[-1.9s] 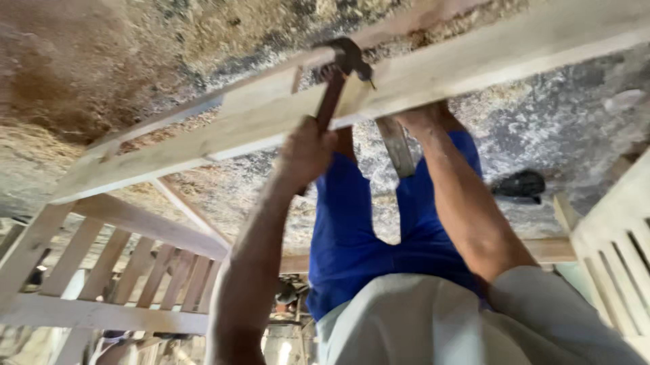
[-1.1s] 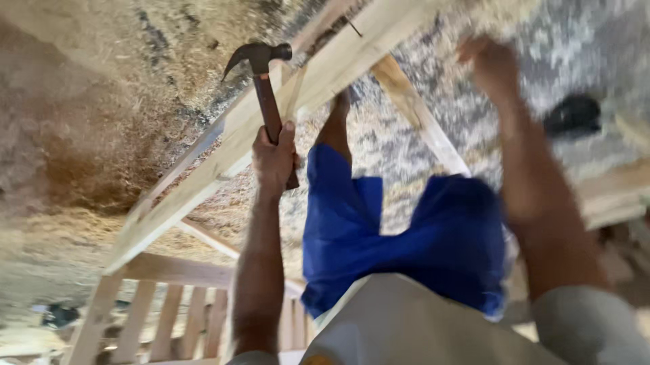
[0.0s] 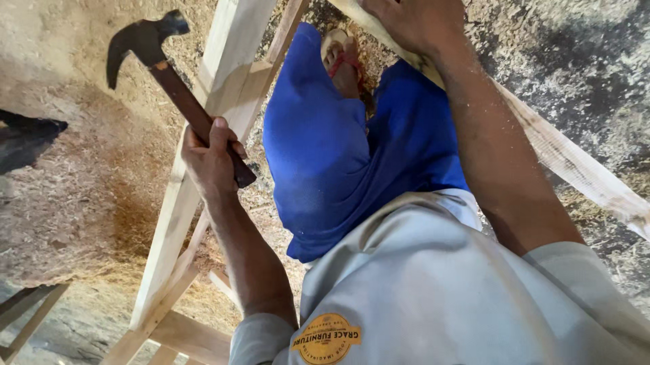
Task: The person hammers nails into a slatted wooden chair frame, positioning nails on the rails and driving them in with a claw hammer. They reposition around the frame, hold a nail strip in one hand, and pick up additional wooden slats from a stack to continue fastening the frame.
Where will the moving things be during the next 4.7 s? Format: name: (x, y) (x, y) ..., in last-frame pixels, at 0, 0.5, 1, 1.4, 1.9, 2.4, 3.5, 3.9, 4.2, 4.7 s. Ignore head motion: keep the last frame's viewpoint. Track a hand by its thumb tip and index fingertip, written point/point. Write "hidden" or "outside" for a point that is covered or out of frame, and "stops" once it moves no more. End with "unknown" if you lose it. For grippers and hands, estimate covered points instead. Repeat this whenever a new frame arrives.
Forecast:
claw hammer: (178, 93) (295, 112) (316, 58) (315, 59) (314, 39) (303, 36) (342, 42) (343, 57) (340, 49) (336, 50)
pale wooden cross brace: (538, 137) (543, 138) (548, 140) (540, 134) (526, 124) (527, 124) (540, 125) (536, 127) (537, 123) (529, 123)
left hand: (223, 119)/(221, 123) (304, 136)/(303, 143) (329, 65)/(327, 76) (328, 60)/(325, 69) (326, 60)/(328, 65) (321, 51)/(320, 65) (364, 58)/(364, 67) (366, 69)/(363, 79) (359, 70)/(356, 79) (359, 69)/(356, 78)

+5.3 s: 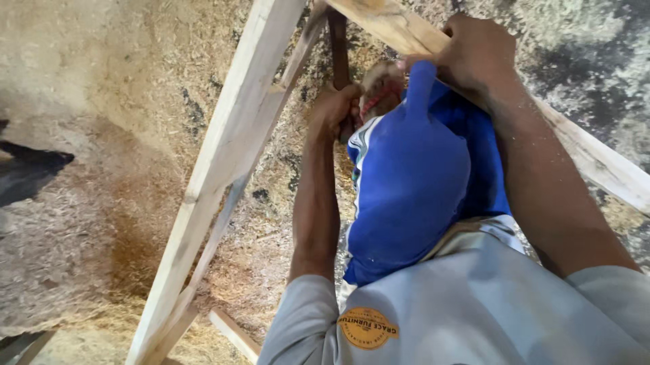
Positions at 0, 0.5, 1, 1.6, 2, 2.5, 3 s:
claw hammer: (340, 61) (335, 56) (336, 50) (335, 68) (331, 68) (337, 66) (291, 121)
left hand: (363, 89)/(360, 98) (363, 88)/(362, 96) (361, 84)/(358, 89) (359, 98)/(357, 113) (358, 96)/(351, 104) (361, 88)/(356, 98) (299, 155)/(290, 154)
right hand: (408, 67)/(448, 35) (410, 64)/(451, 35) (407, 65)/(450, 39) (415, 62)/(448, 36) (407, 66)/(447, 36) (393, 55)/(436, 29) (410, 42)/(448, 26)

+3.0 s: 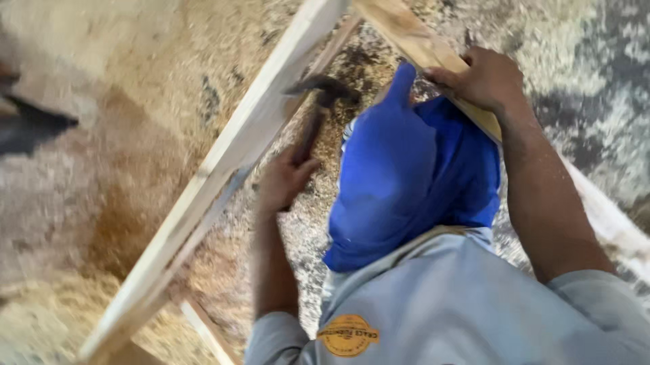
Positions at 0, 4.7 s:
claw hammer: (311, 130) (307, 74)
left hand: (313, 162)/(303, 160) (314, 91)/(308, 109)

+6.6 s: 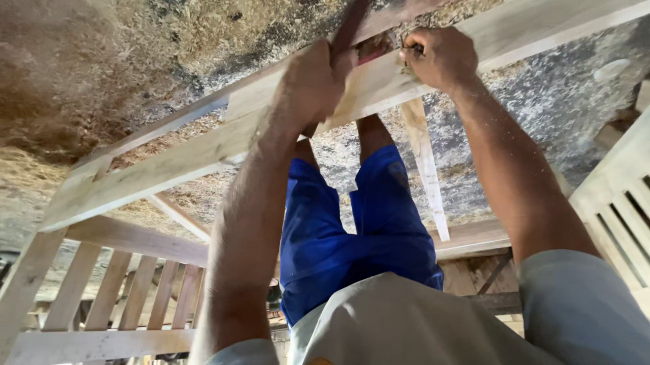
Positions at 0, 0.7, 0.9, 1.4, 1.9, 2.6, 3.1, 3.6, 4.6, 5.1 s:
claw hammer: (347, 30) (356, 30) (280, 29) (231, 30) outside (361, 79) (362, 75) (362, 84) (289, 144) (271, 134)
left hand: (352, 60)/(330, 60) (351, 62)/(333, 39) (295, 25)/outside (232, 14)/(223, 9) (209, 3)/outside (344, 100)/(332, 83) (348, 94)/(335, 85) (345, 87)/(327, 63) (313, 174)/(305, 172) (294, 158)/(286, 158)
right hand: (401, 55)/(408, 47) (405, 50)/(411, 47) (438, 35)/(444, 43) (461, 29)/(465, 33) (460, 26)/(464, 32) (457, 26)/(462, 31) stops

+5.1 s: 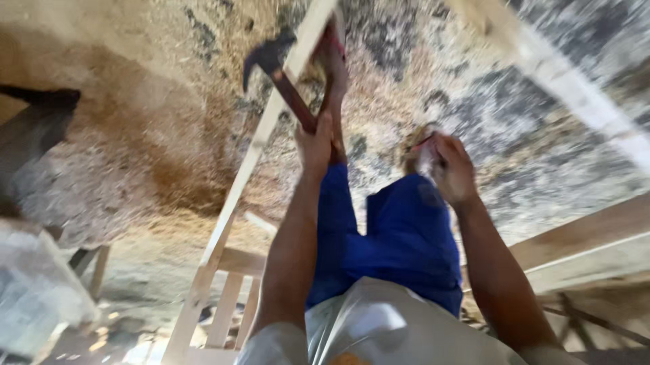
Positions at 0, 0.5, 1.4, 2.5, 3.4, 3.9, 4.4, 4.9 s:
claw hammer: (290, 96) (245, 219) (108, 226) (294, 235) outside outside outside outside
handful of nails: hidden (470, 255) hidden hidden hidden hidden outside hidden
left hand: (327, 116)/(322, 122) (274, 195)/(283, 195) (68, 325)/(91, 296) (307, 223)/(305, 233) outside outside outside outside
right hand: (439, 145)/(438, 135) (477, 245)/(476, 235) (412, 225)/(414, 210) (420, 180)/(423, 174) (383, 100)/(387, 98) (288, 53)/(305, 46) outside unknown

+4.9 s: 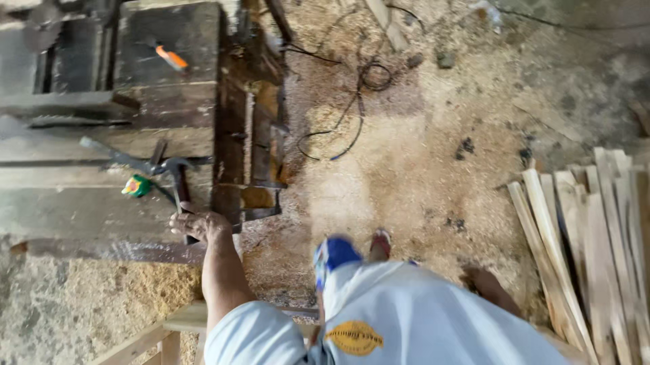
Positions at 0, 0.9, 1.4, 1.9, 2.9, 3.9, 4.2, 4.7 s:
long thin wooden slat: (384, 20) (384, 20) (384, 20) (384, 20) (384, 20) outside outside (511, 73)
handful of nails: (461, 242) (580, 125) (592, 4) outside hidden hidden hidden hidden
left hand: (222, 208)/(174, 201) (426, 25)/(411, 32) (408, 82)/(400, 97) (460, 9)/(461, 29) outside outside outside (580, 21)/(567, 49)
right hand: (457, 256)/(454, 257) (588, 106)/(579, 107) (567, 37)/(559, 42) outside outside outside outside outside

